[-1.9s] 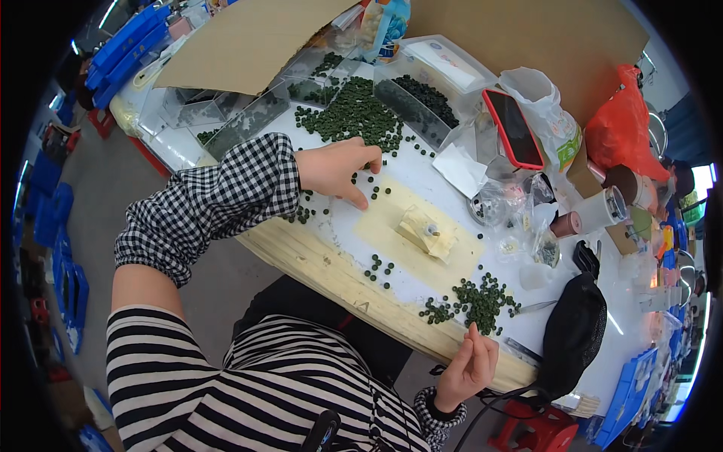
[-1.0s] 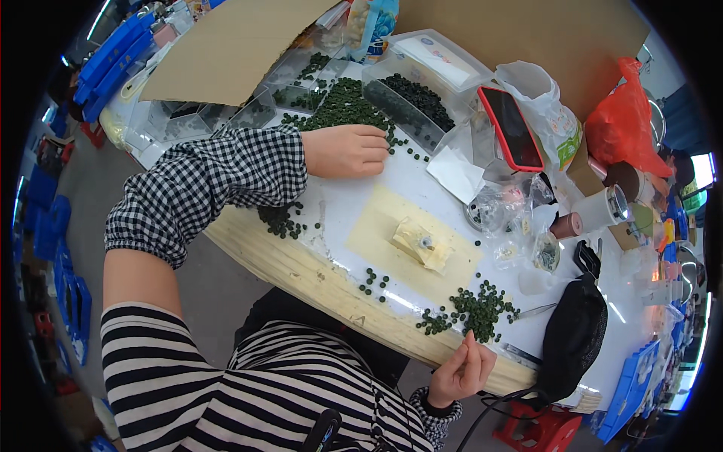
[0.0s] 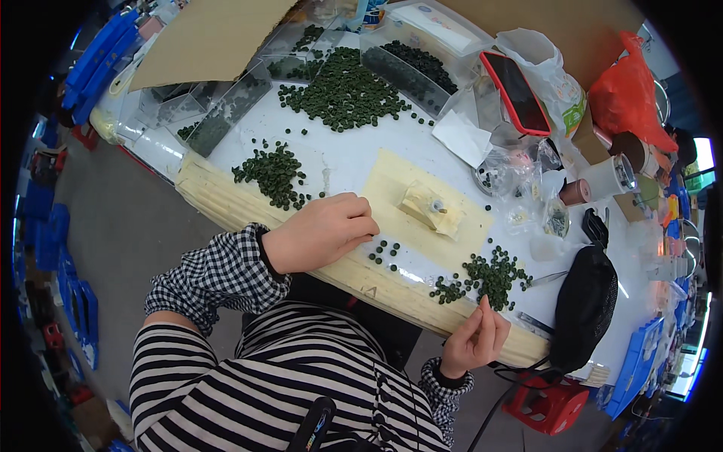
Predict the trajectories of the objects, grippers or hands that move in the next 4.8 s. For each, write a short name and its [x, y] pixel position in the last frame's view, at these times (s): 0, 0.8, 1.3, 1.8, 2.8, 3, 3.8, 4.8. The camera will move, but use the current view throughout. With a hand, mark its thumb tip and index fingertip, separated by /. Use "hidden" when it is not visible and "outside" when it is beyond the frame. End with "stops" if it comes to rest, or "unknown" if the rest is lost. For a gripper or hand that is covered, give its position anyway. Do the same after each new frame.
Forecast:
thin needle tool: [443, 209] [443, 209] [443, 209] [443, 209] [443, 210] [453, 213] [430, 224] [456, 215]
small dark green bead: [374, 236] [374, 232] [374, 232] [374, 232] [407, 211] [405, 212] [403, 226] [404, 208]
left hand: [367, 243]/[375, 233] [306, 131]/[310, 120] [323, 124]/[324, 116] [360, 209]/[369, 197] [392, 204]/[411, 198] [393, 201]/[410, 203] [393, 204]/[412, 218] [395, 202]/[411, 199]
right hand: [481, 310]/[487, 297] [478, 309]/[483, 296] [476, 308]/[483, 296] [477, 309]/[485, 296] [444, 223]/[454, 208] [459, 227]/[471, 216] [446, 227]/[446, 223] [468, 221]/[474, 224]

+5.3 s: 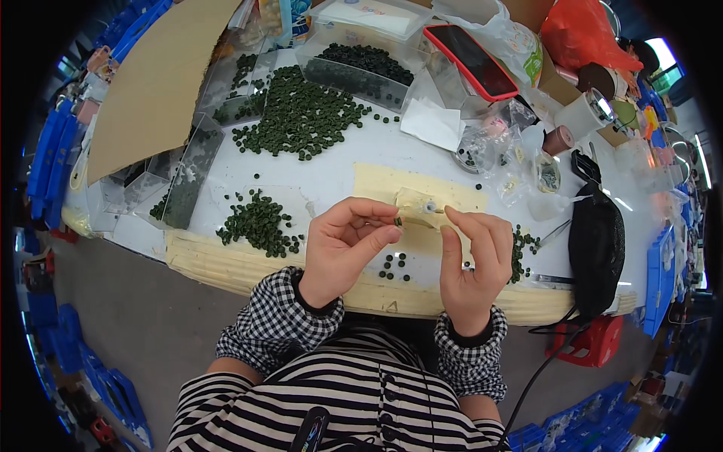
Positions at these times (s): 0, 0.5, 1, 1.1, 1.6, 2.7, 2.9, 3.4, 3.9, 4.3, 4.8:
small dark green bead: [398, 221] [403, 229] [404, 234] stops
left hand: [392, 234]/[392, 210] [395, 241]/[399, 219] [394, 245]/[399, 229] stops
right hand: [443, 228]/[449, 211] [409, 256]/[412, 229] stops

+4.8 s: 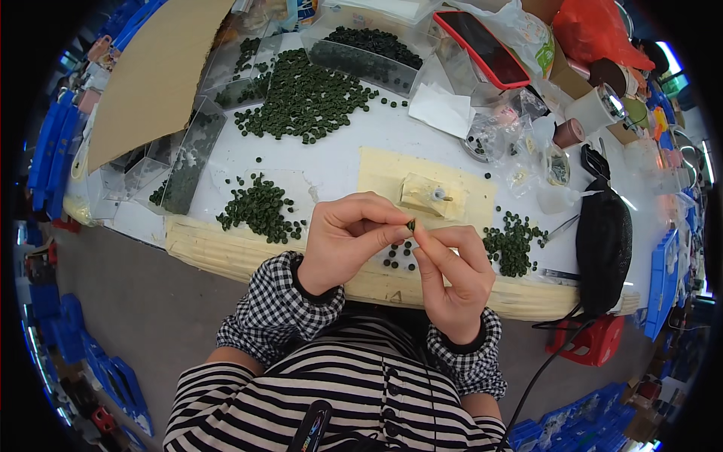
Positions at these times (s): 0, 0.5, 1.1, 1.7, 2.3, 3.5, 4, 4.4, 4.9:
thin needle tool: [446, 198] [446, 198] [446, 198] [446, 198] [446, 198] [429, 215] [422, 219] [422, 220] [448, 191]
small dark green bead: [411, 225] [411, 219] [350, 171] stops
small dark green bead: [394, 246] [394, 246] [394, 246] [395, 249] hidden [398, 216] stops
left hand: [400, 235]/[408, 219] [401, 227]/[406, 212] [358, 196]/[368, 185] [388, 247]/[393, 239] [393, 233]/[400, 222] [383, 214]/[405, 204] [386, 216]/[409, 208] [387, 216]/[409, 207] [390, 221]/[399, 203]
right hand: [414, 251]/[417, 222] [418, 246]/[420, 217] [457, 254]/[464, 230] [464, 245]/[471, 224] unknown

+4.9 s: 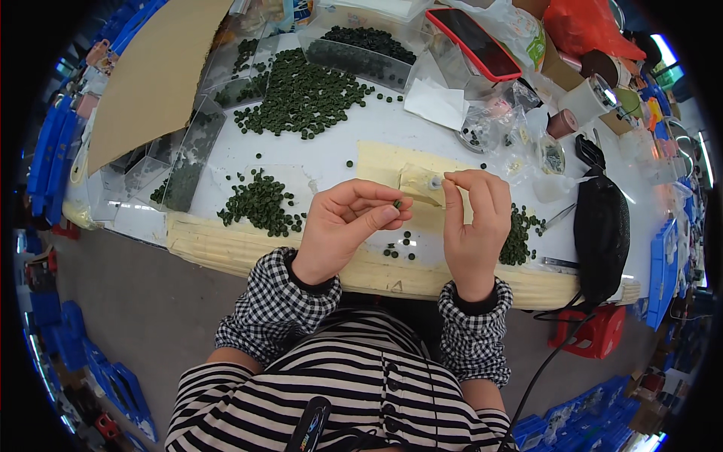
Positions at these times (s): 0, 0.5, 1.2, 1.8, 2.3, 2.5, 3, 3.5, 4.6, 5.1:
thin needle tool: [444, 180] [444, 182] [444, 182] [444, 182] [444, 182] [444, 182] [444, 182] [444, 182] [449, 209] [417, 220]
small dark green bead: [398, 205] [399, 209] [399, 212] [401, 213] [402, 212] [402, 212] [394, 199] [355, 185] stops
small dark green bead: [391, 245] [391, 245] [391, 245] [391, 245] [391, 245] [391, 245] [391, 245] [391, 245] [389, 207] [395, 225]
left hand: [389, 210]/[396, 193] [391, 219]/[396, 200] [391, 223]/[394, 209] [393, 225]/[398, 208] [395, 225]/[401, 206] [394, 223]/[401, 207] [383, 207]/[387, 195] [383, 236]/[384, 227] [372, 194]/[394, 201] [381, 210]/[403, 226]
right hand: [450, 185]/[457, 175] [409, 235]/[408, 208] [408, 237]/[405, 211] [410, 238]/[408, 213] [413, 237]/[410, 210] [412, 237]/[410, 210] [428, 228]/[430, 202] [441, 234]/[441, 222] [461, 209]/[469, 203] [441, 214]/[436, 209]

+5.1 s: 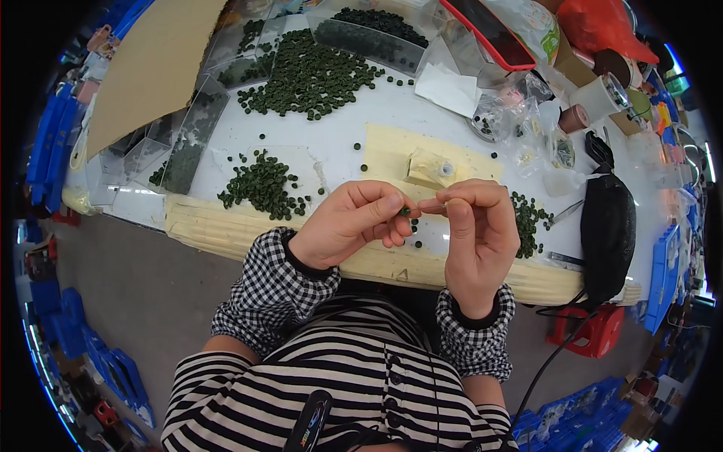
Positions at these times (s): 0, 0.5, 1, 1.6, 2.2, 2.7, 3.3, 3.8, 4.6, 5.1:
thin needle tool: [429, 207] [428, 207] [456, 169] stops
small dark green bead: [404, 211] [404, 213] [405, 196] [410, 200] [411, 206] [415, 209] [413, 210] [415, 211] [412, 209] [366, 157]
left hand: [390, 195]/[412, 212] [391, 195]/[413, 212] [392, 192]/[405, 184] [401, 209]/[405, 187] [400, 216]/[407, 203] [402, 220]/[411, 204] [401, 222]/[410, 205] [402, 222]/[411, 206] [402, 217]/[409, 203] [353, 163]/[360, 150]
right hand: [453, 202]/[448, 196] [445, 202]/[444, 199] [463, 170]/[472, 166] [422, 226]/[422, 198] [417, 232]/[416, 204] [419, 238]/[419, 208] [418, 241]/[417, 210] [418, 242]/[417, 212] [420, 238]/[420, 208] [464, 229]/[466, 205]

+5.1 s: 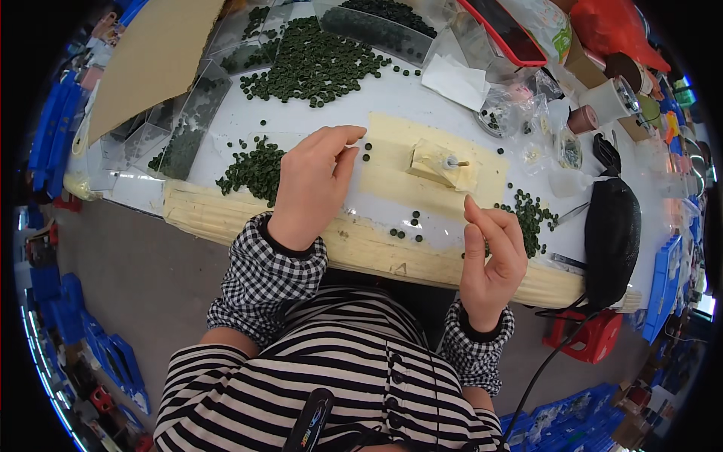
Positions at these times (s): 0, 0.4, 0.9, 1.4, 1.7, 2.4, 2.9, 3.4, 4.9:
thin needle tool: [462, 164] [462, 164] [462, 164] [455, 194] [438, 201] [467, 184] [461, 166] stops
small dark green bead: [416, 214] [418, 216] [412, 183] [410, 193] [412, 204] [412, 202] [408, 184] [415, 192] [416, 197]
left hand: [355, 153]/[362, 140] [401, 220]/[421, 210] [396, 183]/[414, 173] [391, 184]/[414, 190] [395, 188]/[415, 206] [395, 190]/[417, 199] [398, 187]/[407, 174] [404, 203]/[416, 180] [405, 205]/[418, 187]
right hand: [467, 225]/[470, 200] [472, 228]/[476, 205] [469, 177]/[477, 160] [479, 194]/[485, 188] [474, 196]/[464, 188] [488, 185]/[487, 181] [459, 185]/[466, 165] [420, 220]/[424, 189] [421, 225]/[420, 195]

